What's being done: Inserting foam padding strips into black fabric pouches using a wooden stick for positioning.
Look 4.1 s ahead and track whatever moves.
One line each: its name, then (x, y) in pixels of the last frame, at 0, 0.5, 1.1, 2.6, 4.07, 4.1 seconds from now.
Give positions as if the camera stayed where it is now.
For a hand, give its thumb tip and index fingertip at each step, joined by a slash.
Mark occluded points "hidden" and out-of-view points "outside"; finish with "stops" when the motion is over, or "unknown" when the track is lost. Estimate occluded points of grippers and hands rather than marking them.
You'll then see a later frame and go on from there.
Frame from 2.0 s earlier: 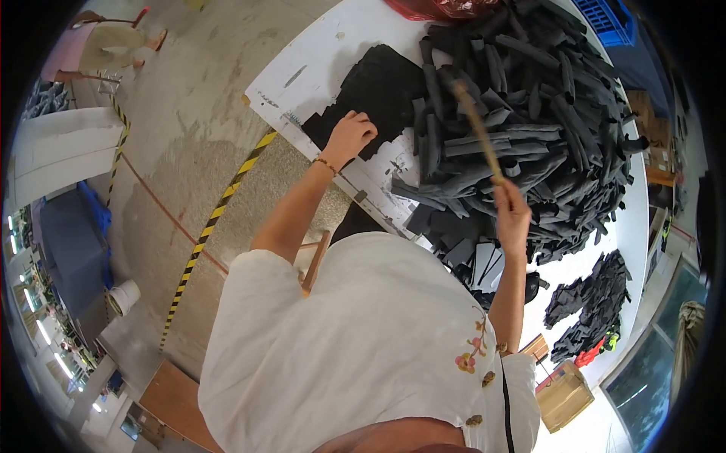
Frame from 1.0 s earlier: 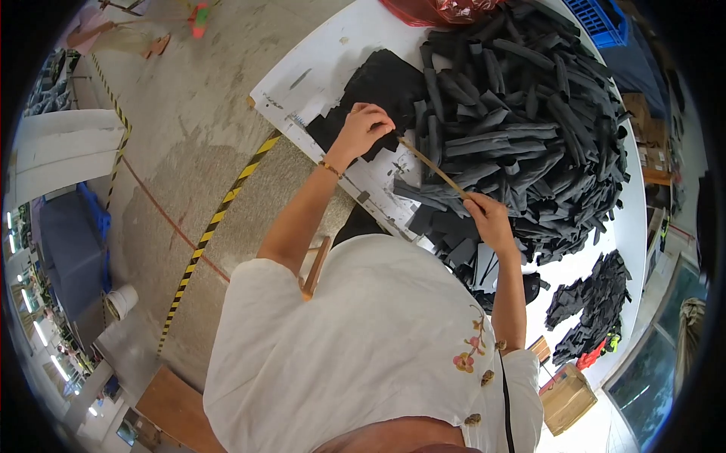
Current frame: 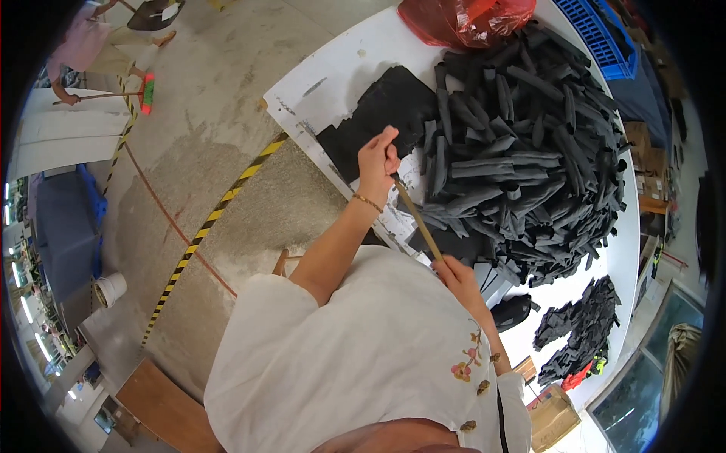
wooden stick: (415, 215) (491, 143) (579, 157) (428, 185) (417, 130) (419, 134)
black fabric sleeve: (391, 168) (437, 172) (507, 185) (574, 142) stops
black fabric sleeve: hidden hidden hidden (377, 160) (416, 182) (416, 186)
left hand: (389, 129)/(391, 137) (410, 123)/(414, 131) (473, 212)/(461, 229) (386, 158)/(385, 151) (409, 189)/(411, 144) (410, 192)/(411, 145)
right hand: (439, 265)/(436, 267) (451, 181)/(457, 172) (555, 156)/(550, 154) (465, 221)/(466, 213) (413, 187)/(412, 195) (418, 189)/(416, 198)

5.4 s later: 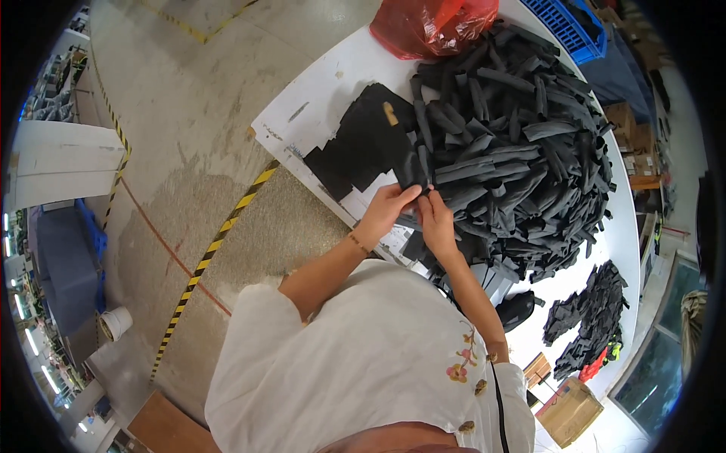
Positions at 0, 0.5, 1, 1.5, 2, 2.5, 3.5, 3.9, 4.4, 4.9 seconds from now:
wooden stick: (407, 152) (395, 197) (499, 148) (456, 122) (649, 164) (436, 153) (401, 207) (384, 189) (413, 219) (428, 216)
black fabric sleeve: (410, 168) (378, 169) (429, 174) (460, 191) (605, 143) hidden hidden hidden hidden hidden
black fabric sleeve: hidden hidden hidden hidden (328, 171) (328, 173) (364, 181) (388, 195) (399, 181) (427, 178)
left hand: (410, 179)/(416, 179) (373, 128)/(375, 135) (403, 120)/(403, 128) (464, 169)/(460, 185) (404, 185)/(399, 185) (342, 188)/(346, 183) (367, 182)/(369, 178) (379, 172)/(383, 168) (392, 146)/(397, 152) (418, 151)/(424, 163)
right hand: (424, 200)/(420, 199) (418, 244)/(417, 245) (442, 185)/(454, 173) (473, 176)/(476, 176) (639, 159)/(647, 168) (461, 200)/(464, 192) (433, 233)/(432, 229) (409, 222)/(408, 223) (432, 265)/(432, 264) (443, 258)/(441, 260)

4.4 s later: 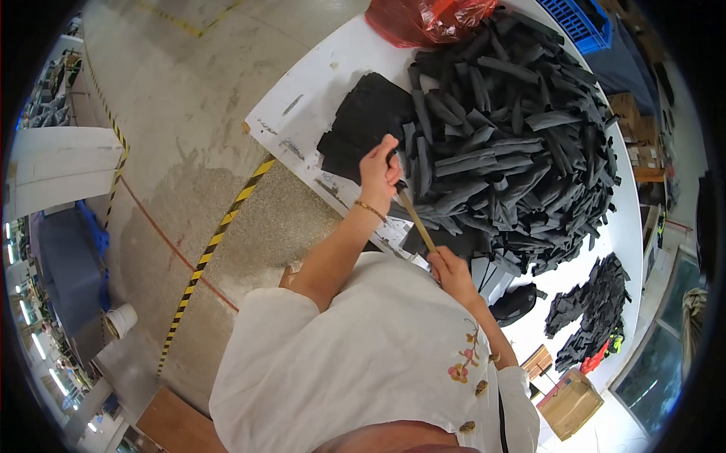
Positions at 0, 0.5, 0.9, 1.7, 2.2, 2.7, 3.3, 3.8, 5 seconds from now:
wooden stick: (413, 213) (428, 210) (450, 226) (502, 139) (637, 197) (426, 197) (429, 194) (432, 190) (426, 199)
black fabric sleeve: (397, 176) (423, 172) (406, 164) (461, 194) (585, 174) stops
black fabric sleeve: hidden hidden hidden (350, 168) (350, 168) (371, 171) (368, 170) (381, 166) (379, 173)
left hand: (390, 138)/(395, 144) (417, 143)/(424, 155) (385, 131)/(395, 137) (455, 207)/(448, 221) (380, 177)/(379, 171) (372, 166)/(371, 160) (375, 158)/(375, 154) (383, 158)/(378, 156) (376, 172)/(383, 156)
right hand: (432, 260)/(432, 259) (444, 253)/(441, 255) (465, 272)/(472, 268) (471, 186)/(471, 189) (613, 206)/(610, 204) (460, 226)/(460, 220) (460, 226)/(460, 221) (462, 225)/(463, 220) (461, 232)/(461, 226)

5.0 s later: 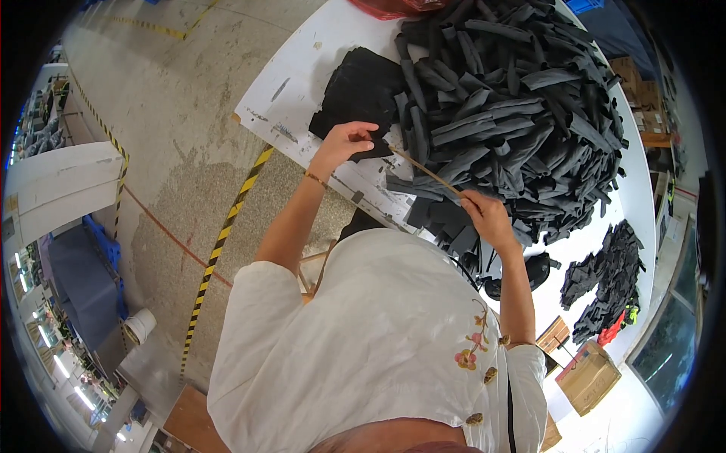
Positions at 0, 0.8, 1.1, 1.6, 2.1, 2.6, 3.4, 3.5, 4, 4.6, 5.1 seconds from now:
wooden stick: (425, 170) (384, 156) (396, 183) (443, 202) (486, 151) (391, 111) (631, 121) (582, 96) (615, 144) (659, 162) (405, 158)
black fabric sleeve: (372, 147) (389, 164) (371, 157) (373, 130) (408, 104) (435, 157) (588, 182) (553, 168) (511, 159) (606, 148) hidden
left hand: (371, 147)/(377, 130) (388, 145)/(396, 145) (360, 117)/(368, 120) (347, 111)/(368, 118) (393, 90)/(404, 97) (433, 129)/(430, 135) (457, 114)/(465, 115) (521, 142)/(523, 134) (503, 144)/(499, 143) (445, 170)/(441, 166) (342, 154)/(341, 148)
right hand: (465, 202)/(465, 195) (415, 187)/(420, 190) (425, 218)/(426, 220) (469, 251)/(468, 257) (472, 209)/(481, 202) (435, 167)/(436, 165) (610, 154)/(599, 149) (561, 146)/(554, 141) (582, 163)/(575, 158) (634, 163)/(643, 168) (448, 188)/(447, 176)

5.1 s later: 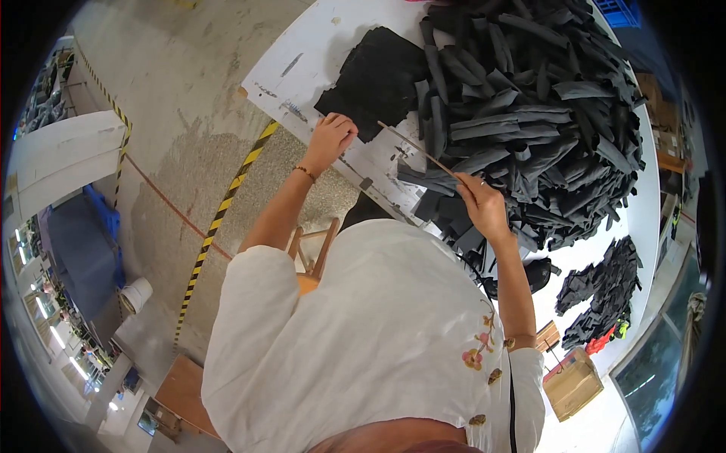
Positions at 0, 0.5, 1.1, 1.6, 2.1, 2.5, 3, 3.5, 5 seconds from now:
wooden stick: (420, 151) (413, 157) (411, 131) (433, 185) (487, 180) (483, 173) (482, 172) (550, 203) (556, 157)
black fabric sleeve: (343, 117) (373, 128) (422, 151) (431, 167) (413, 124) (444, 176) (496, 217) (512, 258) (531, 231)
left hand: (353, 137)/(353, 132) (373, 135)/(373, 130) (407, 121)/(415, 121) (418, 106)/(417, 115) (401, 96)/(408, 110) (447, 164)/(446, 167) (480, 211)/(495, 194) (485, 247)/(478, 241) (506, 222)/(506, 216)
right hand: (462, 187)/(462, 174) (450, 184)/(450, 172) (432, 179)/(435, 186) (447, 232)/(449, 231) (495, 234)/(487, 238) (480, 214)/(486, 213) (483, 217)/(486, 214) (511, 241)/(516, 239) (524, 209)/(528, 210)

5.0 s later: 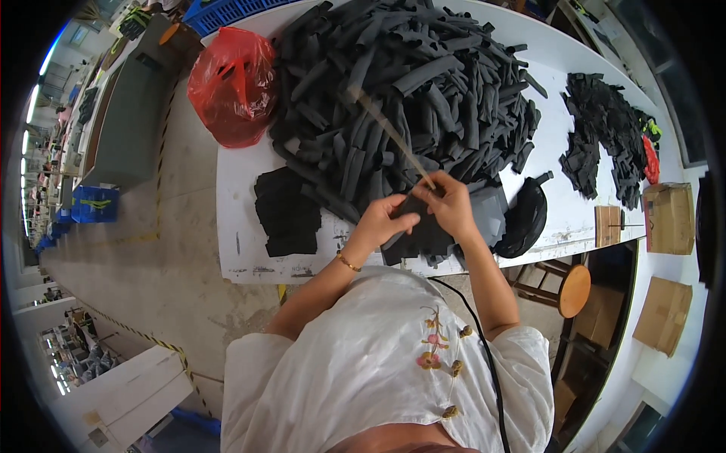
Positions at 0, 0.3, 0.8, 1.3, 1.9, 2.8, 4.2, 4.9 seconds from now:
wooden stick: (394, 136) (521, 74) (488, 312) (459, 238) hidden (345, 211) (300, 231) (336, 228)
black fabric sleeve: (411, 207) (527, 80) hidden hidden hidden hidden hidden hidden
black fabric sleeve: hidden hidden (294, 246) hidden hidden (302, 248) (284, 232) (307, 215)
left hand: (416, 214)/(418, 208) (397, 227)/(403, 224) (441, 315)/(469, 292) (500, 381)/(513, 381) (350, 311)/(379, 296) (313, 252)/(307, 243) (259, 225)/(258, 211) (269, 189)/(279, 189)
right hand: (416, 191)/(422, 188) (511, 76)/(510, 77) (488, 302)/(484, 303) (413, 234)/(409, 228) unknown

